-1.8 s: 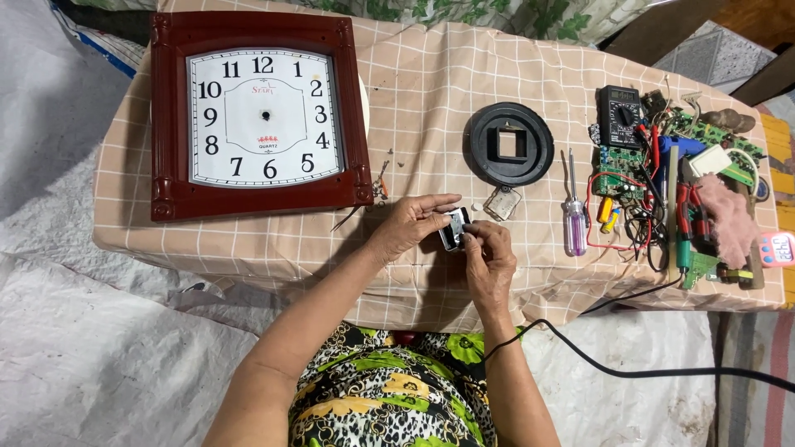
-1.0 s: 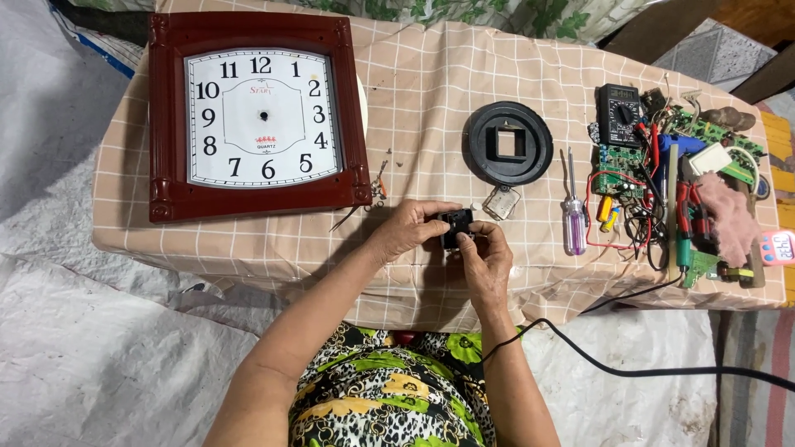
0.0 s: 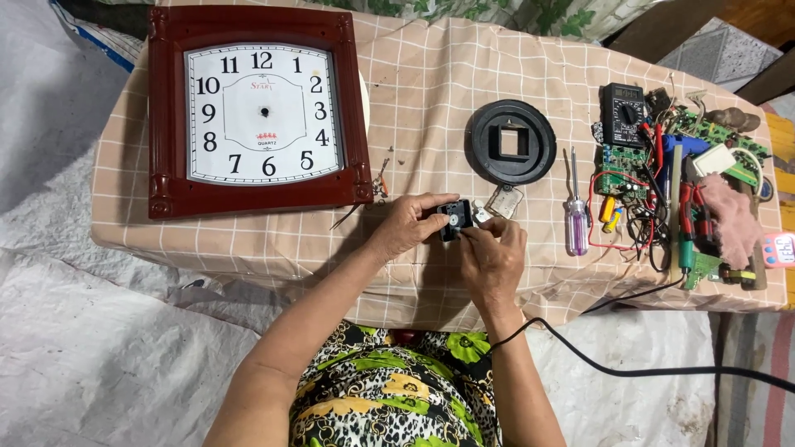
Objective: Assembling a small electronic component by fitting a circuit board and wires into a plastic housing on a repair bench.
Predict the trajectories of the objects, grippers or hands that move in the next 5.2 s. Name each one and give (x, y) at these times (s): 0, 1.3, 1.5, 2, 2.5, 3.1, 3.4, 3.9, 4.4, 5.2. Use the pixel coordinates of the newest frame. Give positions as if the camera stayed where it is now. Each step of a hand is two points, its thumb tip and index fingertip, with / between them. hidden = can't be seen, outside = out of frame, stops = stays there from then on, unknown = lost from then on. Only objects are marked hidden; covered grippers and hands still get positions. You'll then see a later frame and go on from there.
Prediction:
small black clock movement housing: (455, 220) (453, 209) (454, 209) (455, 210) (477, 215) (537, 216) (545, 216) (545, 217) (542, 219) (533, 220)
left hand: (451, 218)/(458, 194) (446, 200)/(448, 175) (446, 205)/(449, 180) (446, 209)/(451, 183) (477, 216)/(484, 190) (532, 211)/(546, 188) (541, 214)/(552, 192) (541, 217)/(547, 194) (543, 223)/(549, 200) (537, 219)/(543, 198)
right hand: (462, 237)/(467, 234) (495, 230)/(499, 215) (488, 234)/(489, 215) (498, 219)/(502, 211) (494, 218)/(494, 214) (543, 234)/(554, 223) (546, 234)/(561, 223) (547, 234)/(565, 227) (535, 231)/(554, 227) (534, 233)/(549, 227)

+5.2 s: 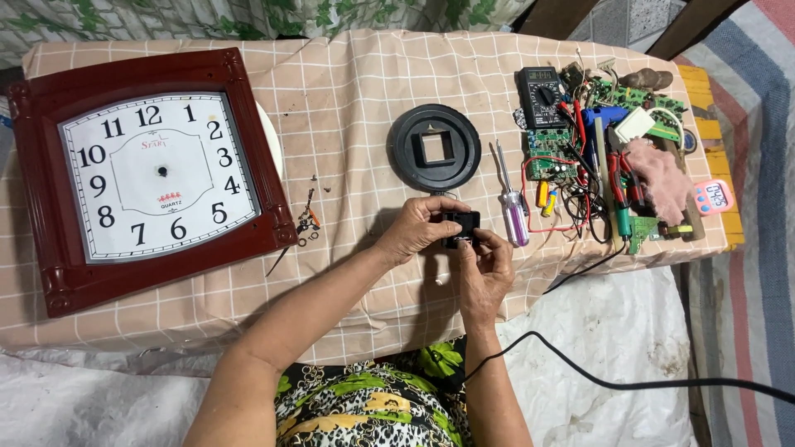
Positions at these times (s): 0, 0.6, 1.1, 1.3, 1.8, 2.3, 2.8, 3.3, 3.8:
small black clock movement housing: (461, 227) (457, 222) (427, 191) (427, 192) (415, 183) (439, 208) (441, 211) (444, 212) (436, 203)
tiny plastic gear with shaft: (405, 256) (405, 256) (405, 256) (405, 256) (412, 251) (448, 222) (446, 219) (448, 219) (455, 225)
left hand: (464, 226)/(466, 203) (454, 224)/(458, 204) (423, 194)/(427, 177) (427, 195)/(429, 175) (411, 185)/(411, 165) (435, 209)/(442, 188) (442, 213)/(451, 193) (444, 218)/(452, 196) (432, 203)/(433, 181)
right hand: (465, 240)/(479, 231) (458, 231)/(476, 227) (483, 249)/(487, 242) (423, 261)/(429, 246) (419, 257)/(419, 250) (448, 226)/(450, 219) (448, 222)/(450, 215) (447, 218)/(450, 217) (457, 226)/(459, 222)

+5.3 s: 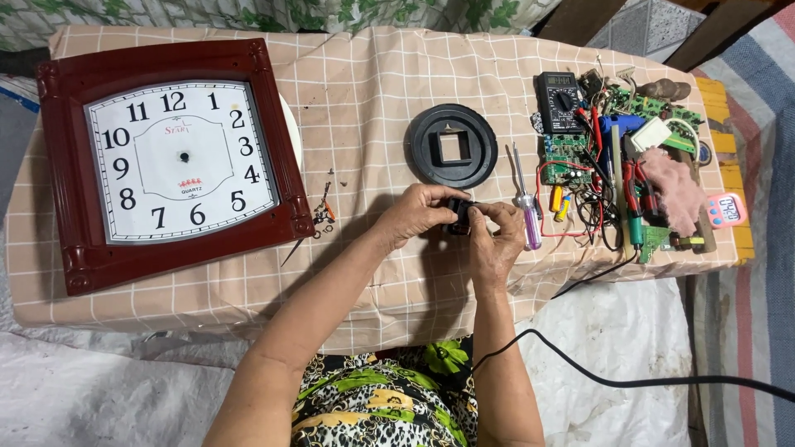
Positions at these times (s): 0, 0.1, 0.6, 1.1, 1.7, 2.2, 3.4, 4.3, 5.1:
small black clock movement housing: (460, 216) (461, 213) (462, 206) (465, 202) (451, 192) (442, 190) (447, 201) (458, 204) (460, 202)
left hand: (457, 218)/(467, 194) (454, 214)/(463, 192) (459, 216)/(465, 181) (463, 214)/(467, 179) (444, 196)/(467, 170) (435, 192)/(462, 169) (440, 198)/(471, 184) (446, 205)/(475, 181) (452, 204)/(465, 173)
right hand: (472, 208)/(477, 207) (478, 209)/(481, 205) (467, 222)/(476, 213) (464, 223)/(478, 213) (475, 236)/(487, 223) (471, 247)/(484, 234) (457, 225)/(463, 220) (472, 228)/(474, 226) (474, 233)/(476, 229)

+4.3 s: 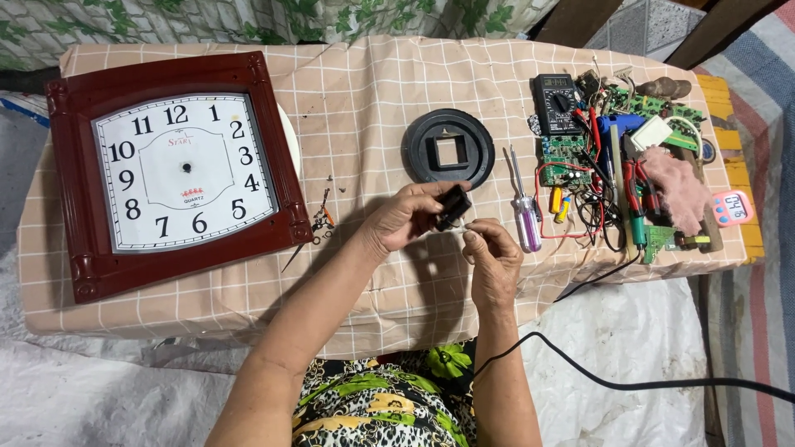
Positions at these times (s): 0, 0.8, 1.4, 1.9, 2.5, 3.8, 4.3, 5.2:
small black clock movement housing: (452, 206) (455, 205) (455, 208) (451, 208) (448, 209) (423, 175) (442, 194) (460, 218)
left hand: (440, 208)/(469, 183) (447, 206)/(460, 176) (450, 213)/(454, 183) (452, 206)/(451, 185) (447, 203)/(447, 182) (415, 173)/(412, 152) (432, 192)/(435, 170) (455, 216)/(464, 195)
right hand: (467, 230)/(469, 228) (469, 234)/(472, 230) (473, 233)/(480, 228) (483, 239)/(482, 230) (473, 237)/(472, 227) (473, 242)/(474, 232) (465, 239)/(465, 236) (471, 227)/(474, 224)

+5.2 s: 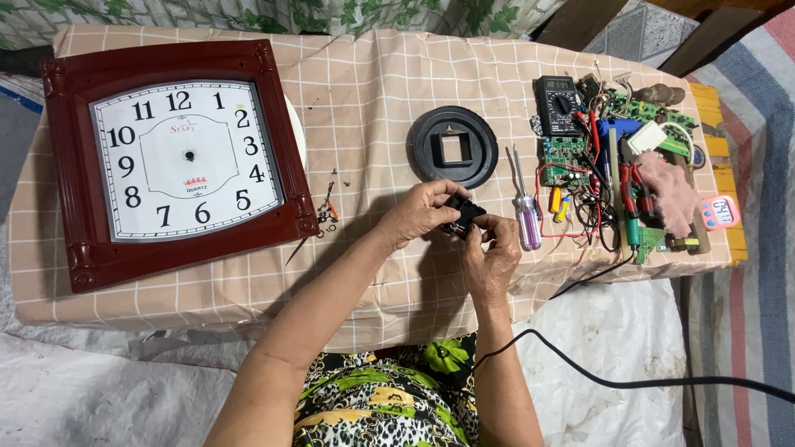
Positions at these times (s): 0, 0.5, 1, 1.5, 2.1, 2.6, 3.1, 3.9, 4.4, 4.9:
small black clock movement housing: (465, 216) (467, 215) (466, 217) (439, 181) (432, 176) (442, 185) (455, 203) stops
left hand: (460, 214)/(469, 193) (458, 204)/(470, 190) (463, 218)/(471, 194) (435, 183)/(434, 159) (426, 177)/(423, 154) (437, 187)/(438, 162) (448, 201)/(456, 177) (452, 209)/(464, 185) stops
right hand: (475, 226)/(478, 222) (466, 221)/(478, 210) (472, 221)/(481, 209) (495, 244)/(497, 236) (489, 230)/(492, 219) (469, 225)/(473, 222) (467, 217)/(470, 214) (462, 214)/(464, 214) (464, 213)/(465, 219) (469, 213)/(470, 215)

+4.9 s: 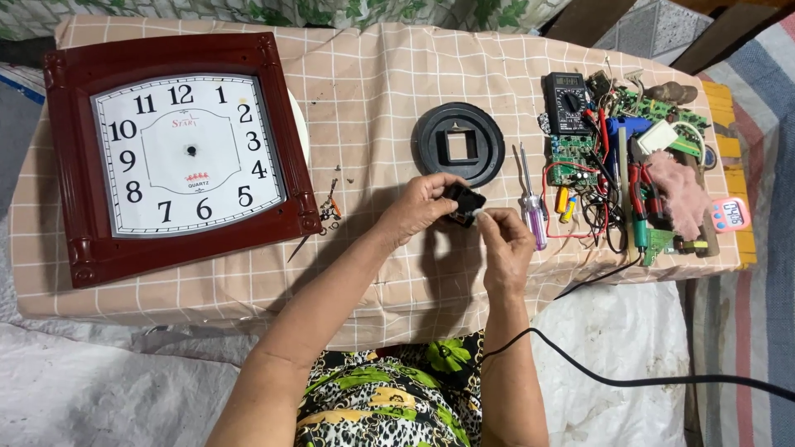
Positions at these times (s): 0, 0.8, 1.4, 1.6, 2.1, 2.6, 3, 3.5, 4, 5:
small black clock movement housing: (463, 205) (456, 196) (458, 202) (461, 201) (462, 200) (457, 200) (453, 198) (442, 199) stops
left hand: (458, 204)/(469, 180) (447, 192)/(451, 167) (447, 194)/(456, 173) (454, 199)/(464, 174) (455, 200)/(468, 176) (452, 192)/(460, 169) (450, 195)/(459, 167) (442, 186)/(452, 172) (443, 188)/(451, 172) (445, 192)/(455, 171)
right hand: (476, 212)/(477, 213) (478, 238)/(476, 222) (479, 223)/(479, 217) (468, 213)/(471, 208) (461, 209)/(464, 205) (487, 207)/(490, 201) (474, 213)/(478, 208) (474, 219)/(478, 211) (479, 215)/(482, 207) (459, 210)/(463, 205)

